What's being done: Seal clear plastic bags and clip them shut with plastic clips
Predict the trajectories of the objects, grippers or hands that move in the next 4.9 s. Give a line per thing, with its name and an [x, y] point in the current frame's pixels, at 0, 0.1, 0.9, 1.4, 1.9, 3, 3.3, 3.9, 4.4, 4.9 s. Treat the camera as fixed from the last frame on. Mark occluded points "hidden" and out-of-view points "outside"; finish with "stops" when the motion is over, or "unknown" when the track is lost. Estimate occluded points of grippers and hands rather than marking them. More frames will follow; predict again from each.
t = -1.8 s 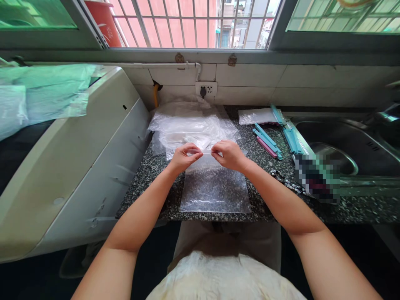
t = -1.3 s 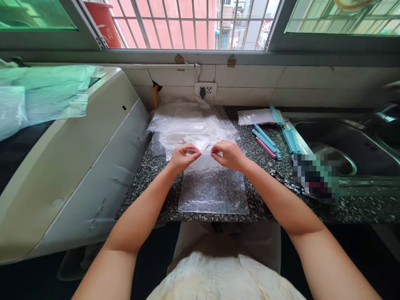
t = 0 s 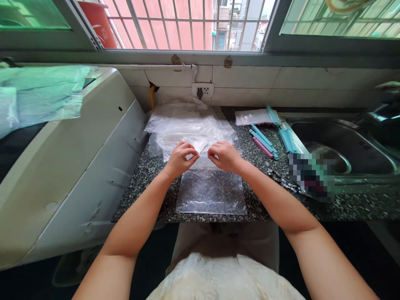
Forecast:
clear plastic zip bag: [211, 182] [211, 183] [209, 181] [208, 182] [208, 181] [206, 182] [206, 182] [205, 183] [204, 183] [202, 181]

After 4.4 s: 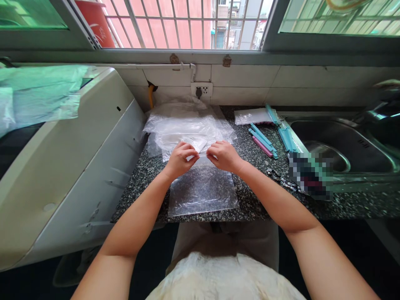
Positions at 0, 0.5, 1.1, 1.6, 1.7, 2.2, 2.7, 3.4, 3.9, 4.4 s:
clear plastic zip bag: [203, 182] [201, 181] [201, 180] [199, 180] [199, 180] [199, 180] [199, 181] [197, 182] stops

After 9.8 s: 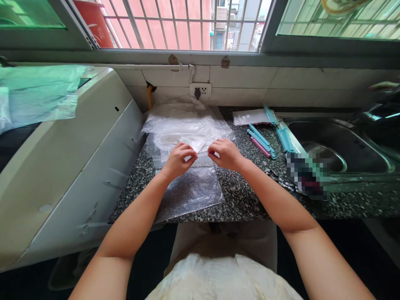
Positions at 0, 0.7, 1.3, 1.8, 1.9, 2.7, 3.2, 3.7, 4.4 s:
clear plastic zip bag: [186, 182] [185, 181] [185, 181] [185, 181] [187, 181] [189, 183] [190, 181] [192, 183] [194, 183]

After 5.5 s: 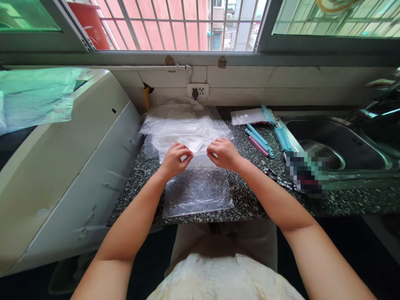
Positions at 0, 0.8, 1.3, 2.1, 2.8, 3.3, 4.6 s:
clear plastic zip bag: [198, 182] [200, 183] [205, 178] [207, 180] [208, 176] [209, 177] [212, 174]

